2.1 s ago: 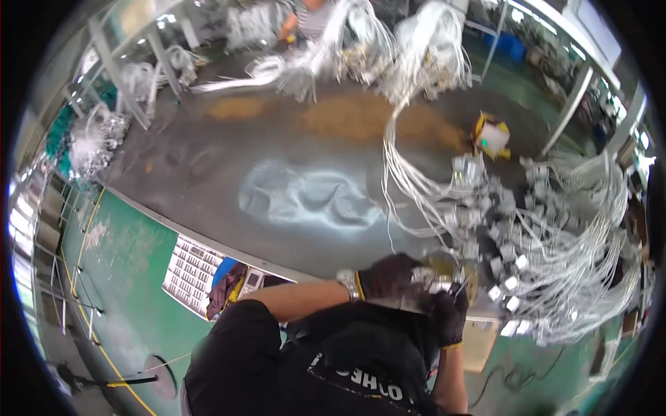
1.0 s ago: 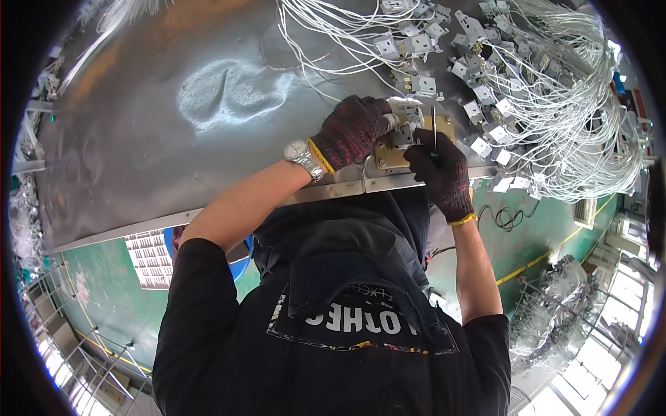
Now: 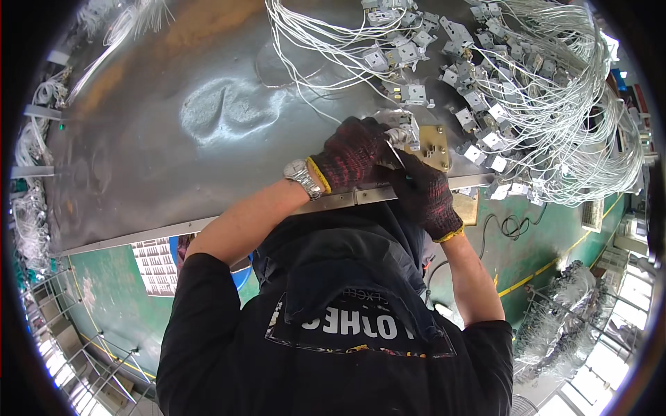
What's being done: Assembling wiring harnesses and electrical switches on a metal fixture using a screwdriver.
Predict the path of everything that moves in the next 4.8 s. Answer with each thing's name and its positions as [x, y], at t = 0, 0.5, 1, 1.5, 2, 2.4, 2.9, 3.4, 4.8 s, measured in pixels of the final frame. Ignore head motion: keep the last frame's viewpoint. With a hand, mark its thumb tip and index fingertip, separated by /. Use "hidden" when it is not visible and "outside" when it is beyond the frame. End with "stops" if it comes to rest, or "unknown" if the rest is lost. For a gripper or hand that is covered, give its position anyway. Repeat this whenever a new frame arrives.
screwdriver: [399, 159] [424, 159] [436, 167] [420, 163] [418, 168] [418, 167] [417, 166] [417, 163] hidden
wired metal switch: [396, 139] [397, 144] [408, 165] [406, 152] [404, 154] [403, 153] [406, 153] [409, 150] [367, 195]
wired metal switch: [403, 121] [403, 121] [403, 121] [403, 121] [403, 121] [403, 121] [403, 121] [403, 121] [419, 126]
left hand: [389, 170]/[393, 138] [397, 162]/[393, 137] [408, 169]/[397, 150] [402, 158]/[399, 142] [402, 164]/[403, 139] [400, 164]/[402, 139] [401, 164]/[401, 140] [402, 157]/[398, 143] [413, 125]/[412, 107]
right hand: [395, 177]/[391, 152] [431, 195]/[430, 163] [449, 194]/[447, 176] [441, 191]/[434, 169] [440, 195]/[433, 173] [439, 192]/[431, 173] [436, 189]/[429, 171] [433, 189]/[429, 169] [413, 149]/[408, 145]

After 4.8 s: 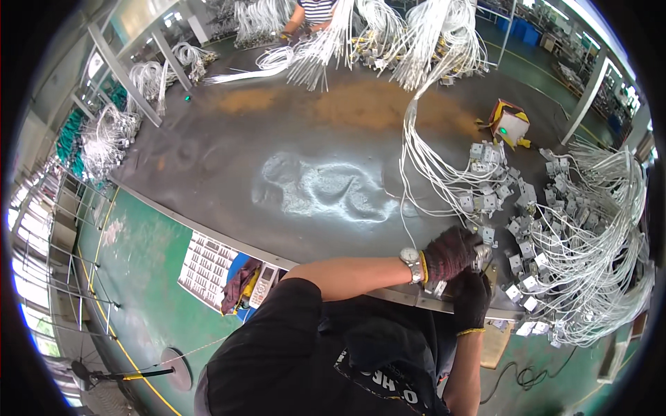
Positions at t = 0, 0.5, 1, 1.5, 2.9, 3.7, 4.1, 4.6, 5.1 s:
screwdriver: hidden [487, 265] [474, 263] [456, 265] [470, 290] [490, 276] [498, 245] [479, 263] [478, 266]
wired metal switch: [480, 258] [467, 260] [460, 266] [461, 264] [466, 270] [456, 268] [439, 282] stops
wired metal switch: [486, 235] [486, 235] [486, 235] [486, 235] [486, 235] [486, 235] [477, 241] [457, 266] [455, 264]
left hand: [476, 256]/[479, 243] [442, 275]/[456, 249] [436, 284]/[454, 260] [449, 275]/[456, 253] [454, 282]/[463, 268] [434, 295]/[441, 271] [452, 271]/[448, 247] [435, 288]/[441, 263] [442, 283]/[449, 260]
right hand: [470, 276]/[467, 272] [460, 281]/[461, 275] [459, 282]/[466, 275] [451, 284]/[458, 278] [476, 308]/[474, 299] [469, 292]/[471, 281] [477, 254]/[481, 248] [457, 279]/[460, 274] [454, 280]/[458, 273]

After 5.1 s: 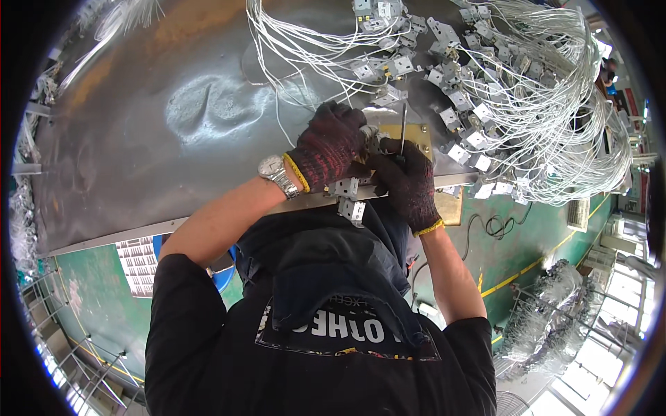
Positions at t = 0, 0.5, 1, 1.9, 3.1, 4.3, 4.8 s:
screwdriver: [403, 133] [399, 141] [407, 151] [403, 164] [402, 98] [415, 136] [410, 139]
wired metal switch: [370, 140] [369, 136] [385, 145] [386, 147] [369, 190] stops
wired metal switch: [388, 97] [388, 97] [388, 97] [388, 97] [368, 113] [382, 141] [379, 145]
left hand: [364, 165]/[362, 135] [363, 146]/[362, 131] [381, 164]/[384, 135] [382, 162]/[386, 139] [363, 161]/[346, 144] [369, 142]/[375, 131] [363, 133]/[367, 125]
right hand: [377, 159]/[379, 149] [373, 167]/[373, 151] [404, 184]/[408, 153] [419, 192]/[414, 172] [386, 121]/[382, 110] [392, 157]/[387, 162] [382, 163]/[380, 162]

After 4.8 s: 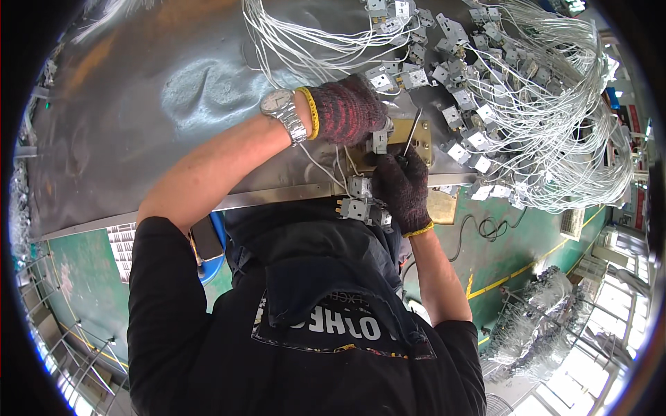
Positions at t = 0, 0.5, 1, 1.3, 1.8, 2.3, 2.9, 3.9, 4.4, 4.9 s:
screwdriver: [411, 136] [412, 138] [413, 153] [405, 161] [404, 163] [402, 161] [418, 157] [409, 86] [418, 101] [413, 87]
wired metal switch: hidden hidden hidden hidden hidden hidden hidden [374, 91] [383, 99] [376, 133]
left hand: [364, 126]/[367, 118] [365, 140]/[381, 129] [374, 160]/[383, 130] [375, 158]/[386, 132] [374, 158]/[388, 132] [376, 155]/[385, 136] [374, 159]/[382, 136] [337, 156]/[323, 112] [347, 142]/[327, 87] [335, 143]/[318, 116]
right hand: [381, 158]/[379, 157] [386, 159]/[382, 155] [428, 186]/[424, 162] [428, 191]/[420, 170] [423, 192]/[416, 173] [416, 191]/[410, 174] [426, 191]/[421, 168] [387, 107]/[390, 98] [391, 124]/[396, 115] [405, 95]/[410, 77]

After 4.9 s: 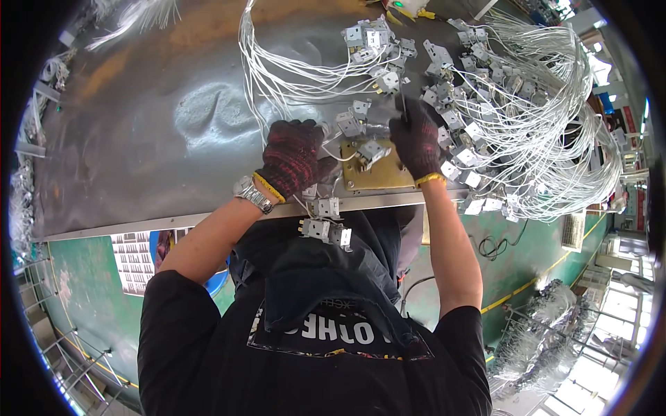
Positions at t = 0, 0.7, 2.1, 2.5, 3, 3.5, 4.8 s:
screwdriver: [404, 109] [404, 136] [408, 170] [396, 178] [395, 174] [396, 177] [348, 121]
wired metal switch: [370, 153] [372, 155] [380, 158] [381, 161] [383, 159] [382, 161] [323, 174]
wired metal switch: [349, 124] [349, 124] [349, 124] [349, 124] [349, 124] [349, 124] [336, 131]
left hand: [333, 163]/[318, 138] [349, 161]/[350, 147] [374, 175]/[374, 154] [375, 174]/[378, 153] [376, 174]/[380, 151] [376, 176]/[378, 155] [320, 201]/[317, 175]
right hand: [396, 117]/[401, 100] [382, 160]/[384, 156] [416, 203]/[418, 175] [410, 201]/[407, 182] [408, 196]/[403, 186] [411, 198]/[404, 186] [354, 136]/[349, 119]

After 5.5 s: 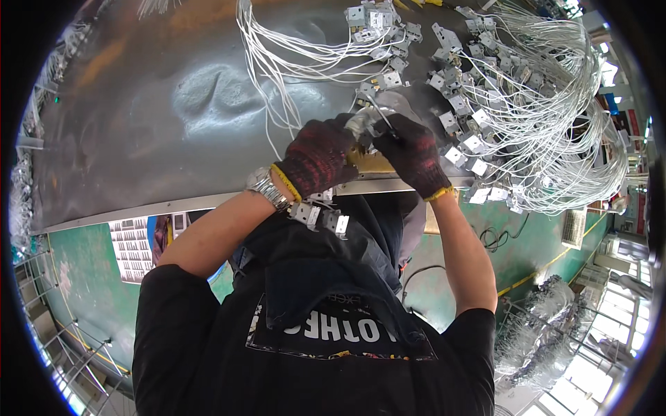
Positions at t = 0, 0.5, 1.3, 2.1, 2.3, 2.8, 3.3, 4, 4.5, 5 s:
screwdriver: [383, 118] [405, 130] [401, 151] [399, 164] [400, 164] [402, 160] [402, 160] [402, 162] [402, 160] [419, 146]
wired metal switch: [362, 125] [380, 132] [388, 147] [388, 148] [389, 149] [391, 146] [392, 146] [391, 148] [390, 149] [383, 151]
left hand: [353, 174]/[353, 125] [371, 165]/[383, 125] [378, 158]/[384, 137] [377, 155]/[385, 141] [378, 154]/[384, 141] [380, 153]/[387, 140] [382, 152]/[385, 142] [379, 156]/[384, 144] [379, 157]/[383, 142] [377, 170]/[384, 141]
right hand: [377, 139]/[379, 127] [388, 149]/[394, 144] [394, 171]/[397, 153] [418, 192]/[413, 173] [420, 192]/[415, 173] [422, 187]/[414, 168] [419, 188]/[414, 169] [418, 188]/[412, 170] [418, 187]/[413, 167] [423, 184]/[424, 164]

